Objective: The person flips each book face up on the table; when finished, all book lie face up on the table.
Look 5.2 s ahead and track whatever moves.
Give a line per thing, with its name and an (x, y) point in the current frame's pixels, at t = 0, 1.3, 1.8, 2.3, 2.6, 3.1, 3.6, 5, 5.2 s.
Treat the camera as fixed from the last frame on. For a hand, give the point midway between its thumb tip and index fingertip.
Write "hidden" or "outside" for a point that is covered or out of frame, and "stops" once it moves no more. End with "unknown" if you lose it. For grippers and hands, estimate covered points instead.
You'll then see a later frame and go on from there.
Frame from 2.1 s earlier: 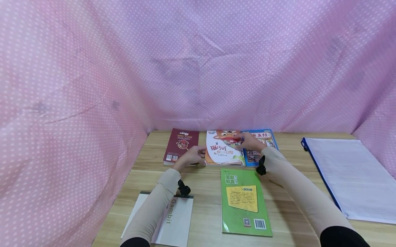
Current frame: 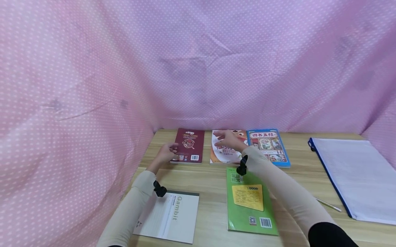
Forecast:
right hand: (213, 139) (201, 142) (201, 143) (202, 138) (202, 138) (202, 138) (202, 137) (207, 129) (206, 130)

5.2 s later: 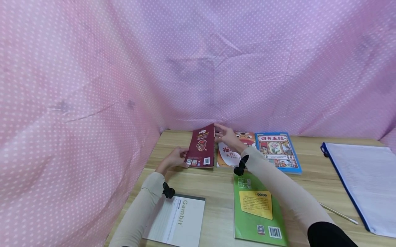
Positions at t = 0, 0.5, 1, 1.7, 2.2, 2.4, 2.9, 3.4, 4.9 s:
maroon detective book: (201, 147) (201, 147) (200, 146) (201, 147) (200, 147) (200, 147) (198, 146) (195, 145) (189, 142)
left hand: (186, 159) (187, 159) (188, 159) (191, 160) (192, 160) (193, 158) (194, 154) (192, 147) (181, 136)
right hand: (213, 132) (212, 135) (211, 138) (210, 139) (206, 140) (205, 140) (200, 139) (197, 137) (188, 147)

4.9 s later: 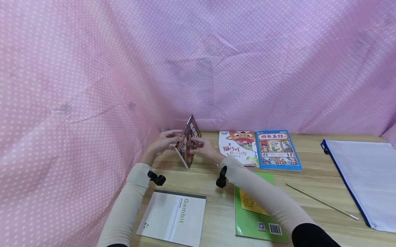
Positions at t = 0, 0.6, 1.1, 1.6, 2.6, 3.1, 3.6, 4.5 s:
maroon detective book: (189, 141) (182, 143) (181, 144) (182, 146) (191, 148) (197, 148) (199, 148) (201, 147)
left hand: (181, 136) (171, 137) (168, 138) (167, 142) (173, 150) (179, 151) (182, 152) (184, 154)
right hand: (188, 146) (184, 152) (185, 154) (187, 156) (197, 158) (203, 158) (206, 156) (208, 155)

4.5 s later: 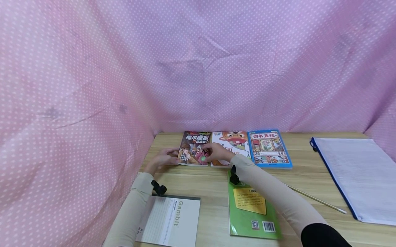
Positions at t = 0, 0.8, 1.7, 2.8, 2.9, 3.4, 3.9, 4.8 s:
left hand: (177, 156) (178, 156) (178, 157) (182, 151) (187, 152) (213, 166) (227, 180) (228, 201)
right hand: (202, 156) (202, 157) (201, 156) (202, 155) (205, 154) (228, 154) (251, 167) (266, 180)

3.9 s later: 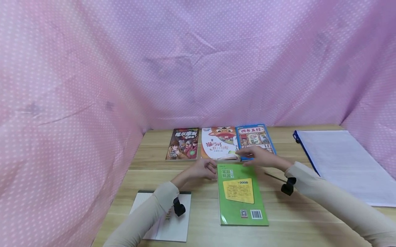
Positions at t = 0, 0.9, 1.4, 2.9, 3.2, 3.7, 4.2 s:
green book with yellow label: (241, 193) (240, 192) (241, 189) (241, 189) (241, 189) (240, 186) (240, 185)
left hand: (216, 173) (218, 193) (219, 192) (221, 198) stops
right hand: (239, 160) (253, 172) (252, 170) (252, 171) (253, 169) (252, 162) (251, 160)

